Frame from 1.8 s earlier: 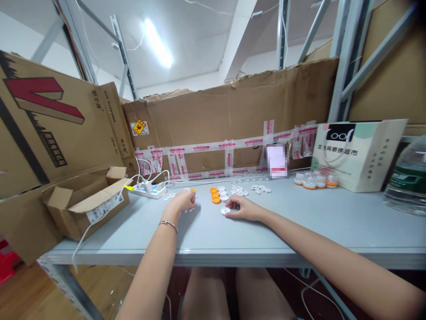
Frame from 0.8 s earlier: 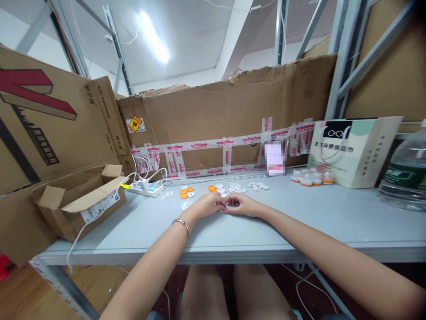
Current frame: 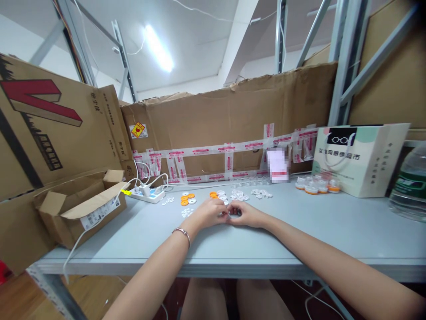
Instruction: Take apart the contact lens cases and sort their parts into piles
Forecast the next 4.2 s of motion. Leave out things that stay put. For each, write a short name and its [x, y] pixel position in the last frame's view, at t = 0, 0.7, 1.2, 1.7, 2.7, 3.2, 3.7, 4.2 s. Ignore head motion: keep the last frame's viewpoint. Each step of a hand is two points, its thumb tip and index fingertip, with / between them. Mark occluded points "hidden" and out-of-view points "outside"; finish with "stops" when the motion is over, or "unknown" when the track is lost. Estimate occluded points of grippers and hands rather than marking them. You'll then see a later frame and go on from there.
left hand: [225, 216]/[226, 216] [190, 207]/[191, 211] [193, 210]/[190, 214] [187, 212]/[200, 214] [193, 208]/[199, 207] [223, 216]/[220, 215] stops

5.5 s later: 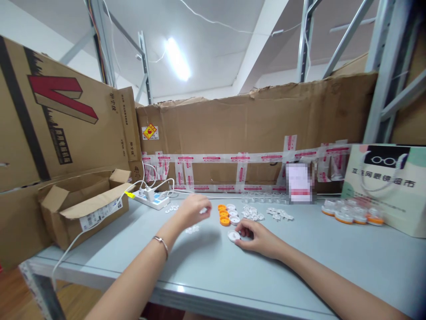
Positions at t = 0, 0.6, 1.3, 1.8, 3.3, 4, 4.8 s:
white round disc lid: [234, 236] [234, 235] [234, 236] [234, 237] [201, 202] [198, 203] [197, 205]
left hand: [207, 210]/[208, 212] [166, 216]/[169, 219] [173, 214]/[177, 216] [182, 214]/[184, 215] [202, 201]/[200, 199] [197, 207]/[200, 205] unknown
right hand: [237, 241]/[238, 237] [237, 242]/[238, 236] [237, 242]/[237, 236] [237, 242]/[237, 236] [237, 237]/[236, 228] [240, 223]/[239, 226] [340, 216]/[335, 208]

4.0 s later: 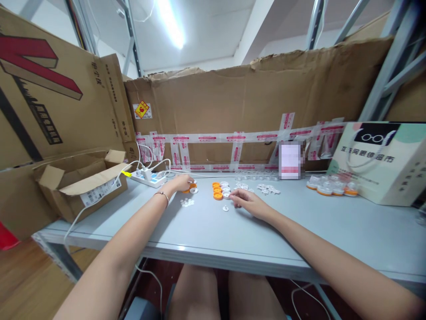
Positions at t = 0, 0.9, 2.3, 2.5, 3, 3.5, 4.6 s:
small white ring: [226, 208] hidden [163, 185] [162, 184] [163, 183] hidden hidden
right hand: [230, 196]/[230, 199] [320, 189]/[317, 181] [223, 213]/[221, 206] [222, 216]/[223, 209] [221, 216]/[223, 210] [222, 216]/[224, 210] [220, 210]/[231, 208]

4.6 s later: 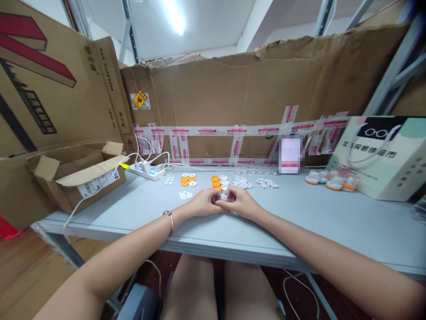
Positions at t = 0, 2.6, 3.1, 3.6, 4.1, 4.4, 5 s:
right hand: [218, 203]/[229, 201] [226, 169]/[225, 168] [221, 203]/[225, 196] [219, 195]/[225, 198] [223, 198]/[222, 201] stops

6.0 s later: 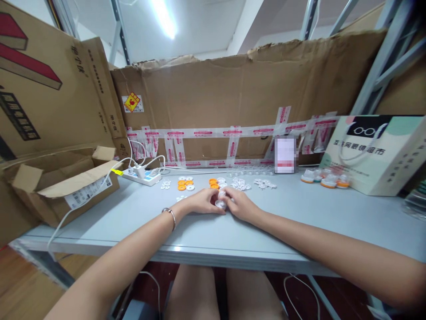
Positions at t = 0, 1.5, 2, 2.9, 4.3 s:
small white and clear cap: [222, 194] [221, 181] [221, 181] [223, 184] [215, 176]
left hand: [225, 214]/[221, 204] [223, 185]/[223, 181] [222, 185]/[221, 182] [224, 189]/[223, 190] [216, 179]/[218, 174]
right hand: [222, 199]/[222, 202] [223, 184]/[222, 186] [225, 184]/[218, 179] [224, 186]/[221, 189] [244, 178]/[244, 179]

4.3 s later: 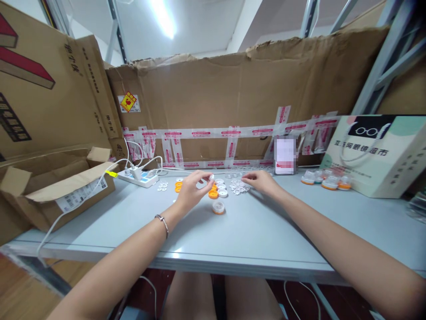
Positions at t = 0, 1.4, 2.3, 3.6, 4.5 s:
small white and clear cap: [212, 178] [221, 181] [225, 187] [221, 190] hidden
left hand: [212, 182]/[214, 177] [220, 185]/[224, 178] [222, 191]/[226, 187] [219, 192]/[224, 187] [214, 185]/[217, 177]
right hand: [242, 180]/[242, 181] [223, 184]/[224, 184] [224, 185]/[221, 187] [220, 183]/[224, 188] [233, 173]/[233, 176]

